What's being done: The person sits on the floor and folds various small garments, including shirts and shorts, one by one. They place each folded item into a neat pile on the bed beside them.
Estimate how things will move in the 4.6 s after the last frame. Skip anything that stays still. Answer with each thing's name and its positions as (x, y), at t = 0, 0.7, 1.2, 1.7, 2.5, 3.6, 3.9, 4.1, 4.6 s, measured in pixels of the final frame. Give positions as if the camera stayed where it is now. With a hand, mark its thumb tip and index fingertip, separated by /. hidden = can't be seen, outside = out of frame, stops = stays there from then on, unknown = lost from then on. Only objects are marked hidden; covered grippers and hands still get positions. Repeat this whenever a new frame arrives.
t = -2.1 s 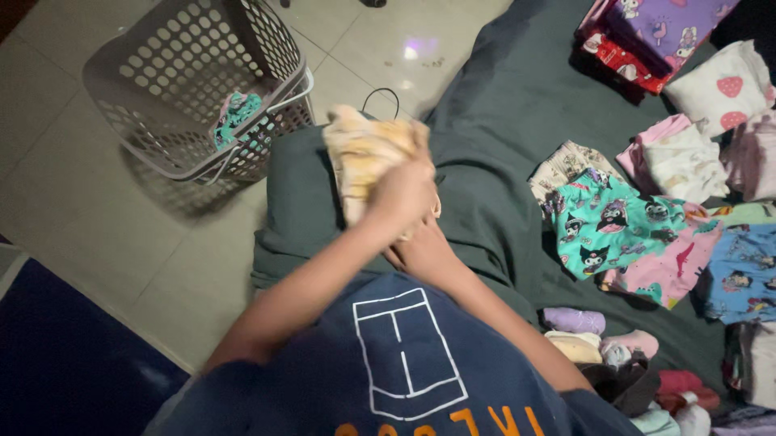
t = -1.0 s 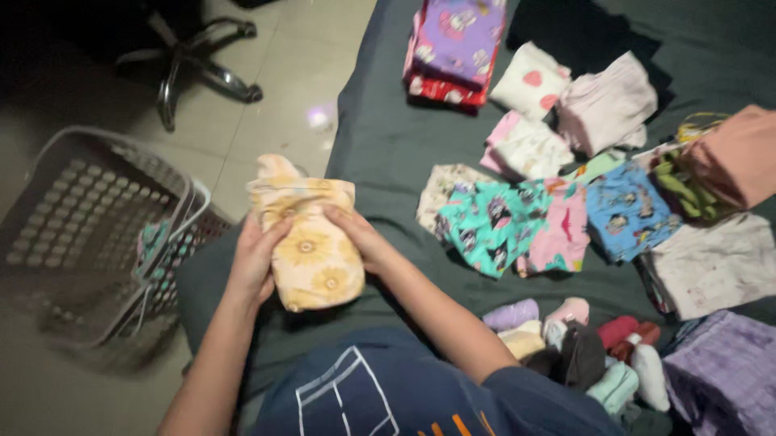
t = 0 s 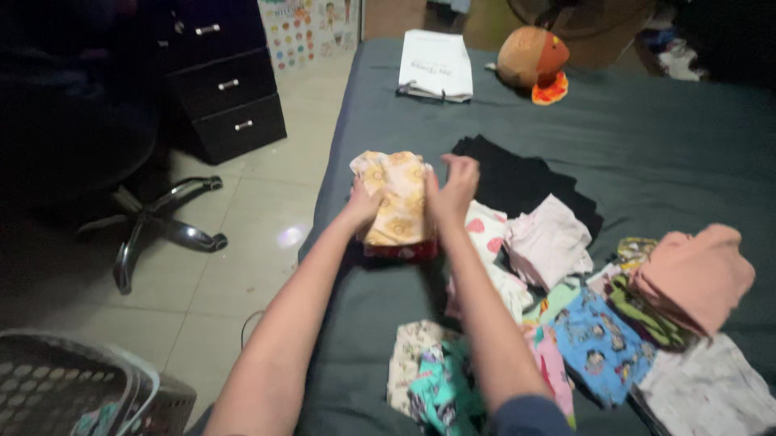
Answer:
yellow floral garment: (395, 196) (413, 170) hidden hidden hidden (349, 210) stops
teal cartoon-print top: (99, 420) (99, 420) (99, 420) (152, 402) (35, 401) outside outside outside outside
left hand: (389, 185)/(360, 164) (324, 232)/(314, 221) (191, 402)/(194, 397) (181, 426)/(186, 425) (36, 433)/(32, 419) outside outside outside outside
right hand: (427, 175)/(439, 164) (378, 175)/(394, 147) (178, 408)/(139, 391) (161, 431)/(163, 416) (96, 383)/(92, 374) (208, 410)/(228, 391) (184, 394)/(207, 368) outside/(207, 387) outside

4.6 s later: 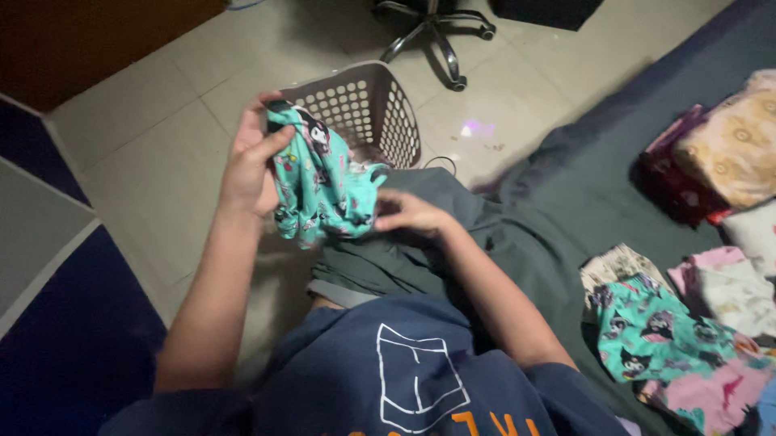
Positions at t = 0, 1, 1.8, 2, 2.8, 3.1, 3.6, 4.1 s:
teal cartoon-print top: (321, 182) (408, 237) (420, 247) (417, 240) (383, 228) stops
teal cartoon-print shorts: (655, 333) (655, 333) (655, 333) (655, 333) (707, 320) (664, 297) (480, 208) (442, 252)
left hand: (294, 132)/(281, 95) (333, 219)/(334, 199) (371, 229)/(348, 216) (436, 234)/(436, 216) (656, 273)/(647, 292) (595, 279)/(606, 235) (437, 250)/(438, 189) (420, 287)/(424, 267)
right hand: (379, 223)/(370, 199) (476, 244)/(485, 253) (478, 266)/(506, 257) (540, 275)/(550, 276) (661, 321)/(664, 318) (678, 323)/(661, 295) (515, 197)/(488, 198) (460, 247)/(470, 226)

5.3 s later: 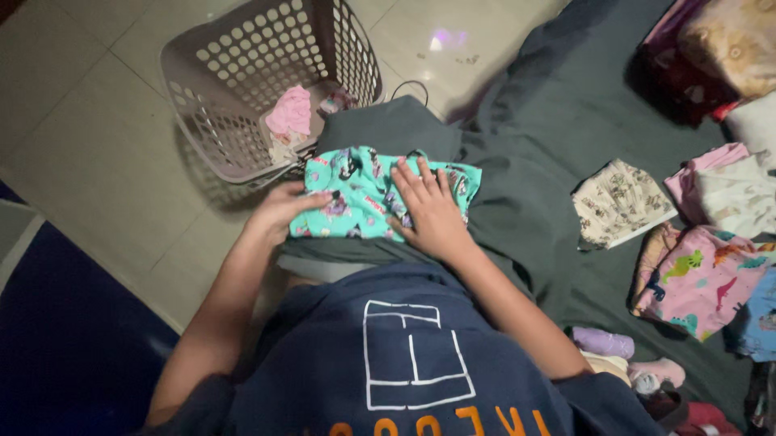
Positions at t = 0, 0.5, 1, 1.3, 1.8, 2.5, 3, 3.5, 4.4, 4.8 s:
teal cartoon-print top: (373, 196) (379, 190) (425, 185) (398, 180) (649, 228) outside outside outside hidden hidden
cream printed sleeveless top: (283, 151) (283, 151) (283, 151) (283, 151) (283, 151) (283, 151) (283, 151) (283, 151) (283, 151) (307, 146)
left hand: (327, 202)/(319, 193) (321, 197)/(326, 185) (462, 176)/(467, 161) (385, 174)/(373, 166) (645, 233)/(650, 208) outside outside (772, 223)/outside (316, 166)/(309, 162) (329, 152)/(324, 151)
right hand: (388, 222)/(393, 172) (397, 223)/(394, 180) (479, 224)/(484, 212) (413, 187)/(433, 149) (663, 249)/(654, 213) outside outside outside (351, 145)/(361, 136) (354, 122)/(358, 114)

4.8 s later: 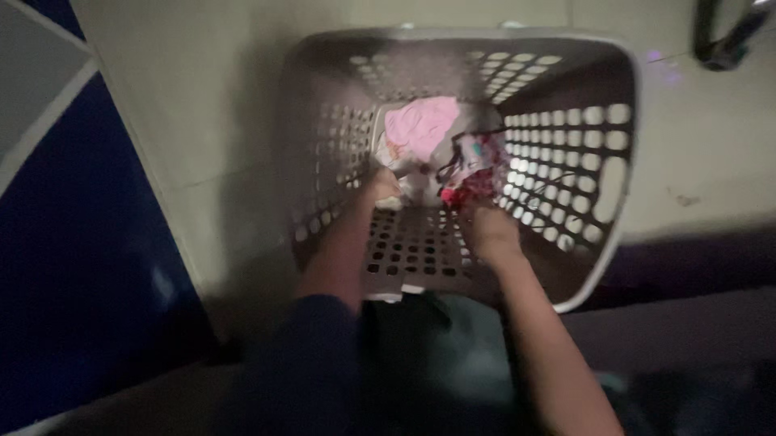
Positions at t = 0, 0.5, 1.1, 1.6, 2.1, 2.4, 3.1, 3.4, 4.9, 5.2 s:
cream printed sleeveless top: (388, 182) outside outside outside outside outside outside outside outside outside
left hand: (407, 191)/(402, 185) outside unknown
right hand: (458, 218)/(467, 204) (556, 424)/(582, 394) outside outside outside outside outside outside outside outside

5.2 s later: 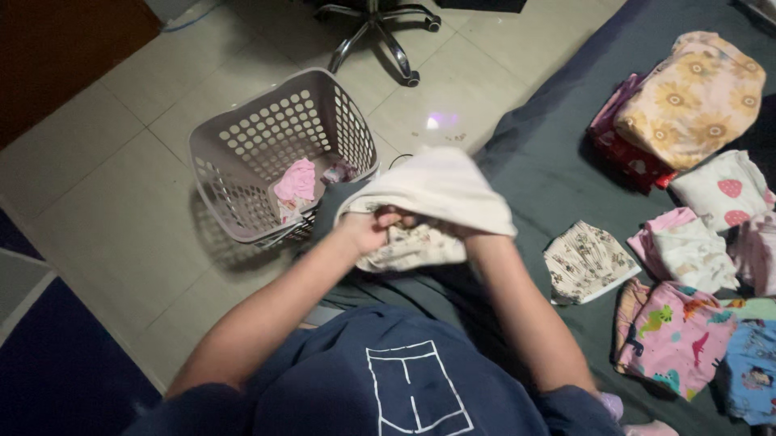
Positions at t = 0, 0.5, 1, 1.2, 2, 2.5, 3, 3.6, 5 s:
cream printed sleeveless top: (427, 208) (418, 224) (390, 229) (378, 264) (284, 224) (182, 255) (198, 214) (264, 197) (416, 214)
left hand: (385, 193)/(397, 195) (372, 209)/(384, 220) (340, 245)/(342, 248) (338, 279)/(327, 267) (198, 210)/(205, 211) (144, 285)/(133, 274) (109, 271)/(114, 257) (149, 189)/(153, 185) (353, 243)/(363, 219)
right hand: (455, 185)/(441, 182) (480, 183)/(447, 168) (433, 261)/(430, 263) (426, 285)/(432, 276) (352, 189)/(343, 172) (268, 254)/(248, 253) (288, 184)/(275, 176) (381, 133)/(375, 116) (461, 257)/(454, 232)

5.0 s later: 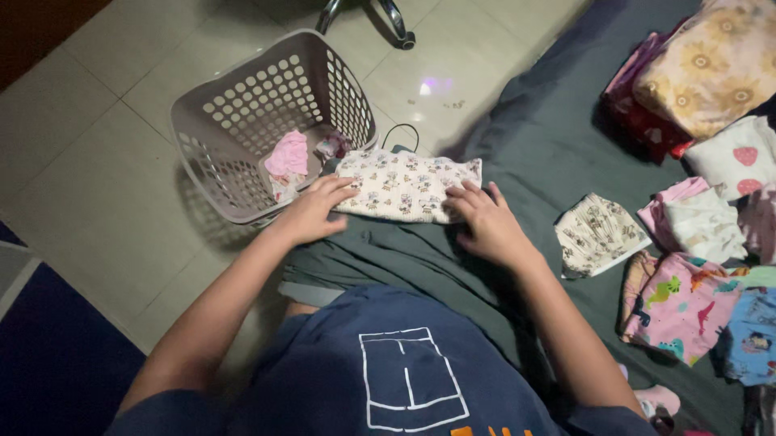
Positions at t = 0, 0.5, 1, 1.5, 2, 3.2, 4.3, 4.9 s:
cream printed sleeveless top: (407, 187) (428, 210) (418, 222) (420, 224) (492, 249) outside outside hidden
cream printed shorts: (598, 235) (598, 235) (574, 216) (536, 233) hidden hidden hidden hidden
left hand: (342, 221)/(352, 195) (331, 141)/(327, 124) (372, 196)/(374, 170) (380, 211)/(397, 174) (511, 268)/(524, 221) outside outside (649, 159)/(655, 140)
right hand: (457, 230)/(448, 203) (544, 178)/(546, 165) (577, 224)/(596, 232) (543, 236)/(557, 216) (514, 247)/(516, 233) outside outside (681, 155)/(726, 118)

